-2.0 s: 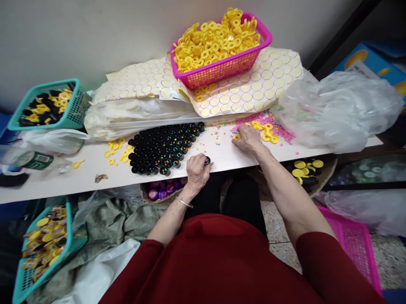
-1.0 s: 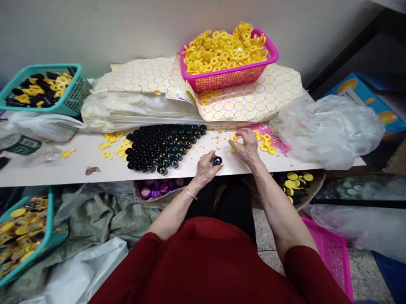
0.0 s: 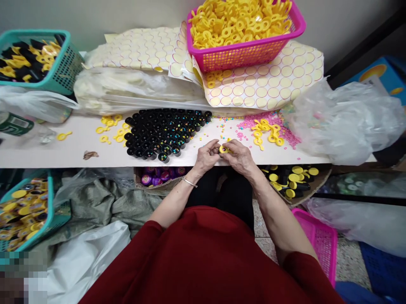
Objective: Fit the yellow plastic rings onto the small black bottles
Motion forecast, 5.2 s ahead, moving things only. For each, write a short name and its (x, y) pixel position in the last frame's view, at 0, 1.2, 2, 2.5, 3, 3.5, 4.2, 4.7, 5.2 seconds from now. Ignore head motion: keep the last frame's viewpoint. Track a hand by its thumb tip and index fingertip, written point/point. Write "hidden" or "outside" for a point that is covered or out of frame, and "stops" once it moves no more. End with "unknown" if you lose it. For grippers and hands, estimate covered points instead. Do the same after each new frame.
small black bottle: (221, 152) (222, 155) (254, 186) (267, 204) (267, 200) hidden hidden hidden hidden
yellow plastic ring: (223, 149) (223, 152) (257, 183) (269, 201) (269, 199) hidden hidden hidden hidden
right hand: (221, 153)/(219, 148) (224, 142)/(224, 148) (281, 182)/(255, 176) (282, 202)/(262, 186) (278, 194)/(267, 188) (297, 169)/(303, 167) (309, 162)/(320, 159) (302, 154)/(306, 153) (316, 168)/(311, 166)

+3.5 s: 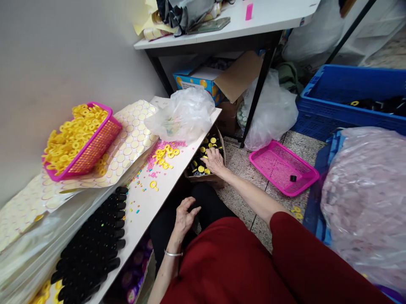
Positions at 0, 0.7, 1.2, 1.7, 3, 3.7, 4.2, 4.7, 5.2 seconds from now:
small black bottle: hidden hidden hidden hidden hidden (117, 238) (150, 206) (155, 201) (152, 202)
left hand: (200, 206)/(198, 201) (200, 209)/(199, 206) (191, 207)/(191, 204) (148, 232)/(148, 230) (122, 236)/(117, 237) (125, 236)/(127, 233) (152, 206)/(150, 204) (159, 201)/(153, 198) (156, 202)/(151, 200)
right hand: (202, 157)/(204, 152) (205, 145)/(207, 138) (199, 145)/(202, 141) (206, 148)/(204, 149) (153, 182)/(155, 182) (157, 178)/(159, 180) (160, 181)/(157, 180) (159, 176)/(159, 178) (149, 192)/(152, 190)

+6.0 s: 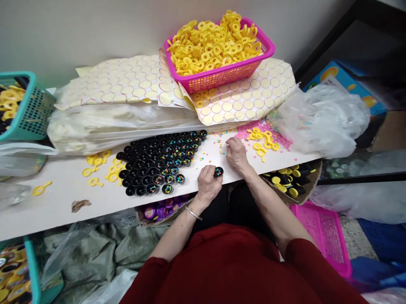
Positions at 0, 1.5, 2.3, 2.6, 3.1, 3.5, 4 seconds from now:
small black bottle: (218, 171) (230, 165) stops
left hand: (218, 173)/(218, 171) (232, 169)/(231, 164) (232, 172)/(232, 167) stops
right hand: (228, 146)/(222, 144) (255, 155)/(253, 157) (252, 158)/(248, 159) (247, 160)/(245, 162) (232, 166)/(231, 168) (232, 165)/(232, 170) (256, 155)/(261, 153)

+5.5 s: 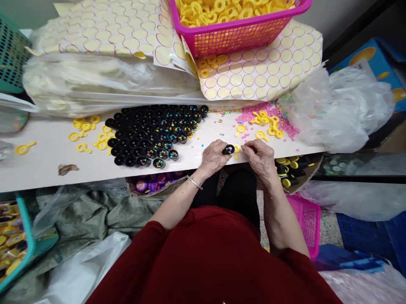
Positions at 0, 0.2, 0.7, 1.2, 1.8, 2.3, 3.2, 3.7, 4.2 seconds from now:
yellow plastic ring: (237, 149) (241, 149) (241, 147) (228, 146) (232, 147) (230, 149) (228, 151) (233, 146) (232, 149)
left hand: (230, 153)/(229, 151) (230, 153)/(229, 151) (229, 154)/(229, 151) (226, 151)/(225, 154) (233, 137)/(228, 147) (231, 139)/(226, 148) (232, 137)/(225, 147) stops
right hand: (243, 145)/(243, 146) (245, 143)/(243, 141) (242, 150)/(242, 146) (228, 149)/(227, 144) (227, 148)/(227, 145) (232, 138)/(230, 145) (231, 138)/(231, 147) (222, 148)/(228, 146) (223, 148)/(226, 145)

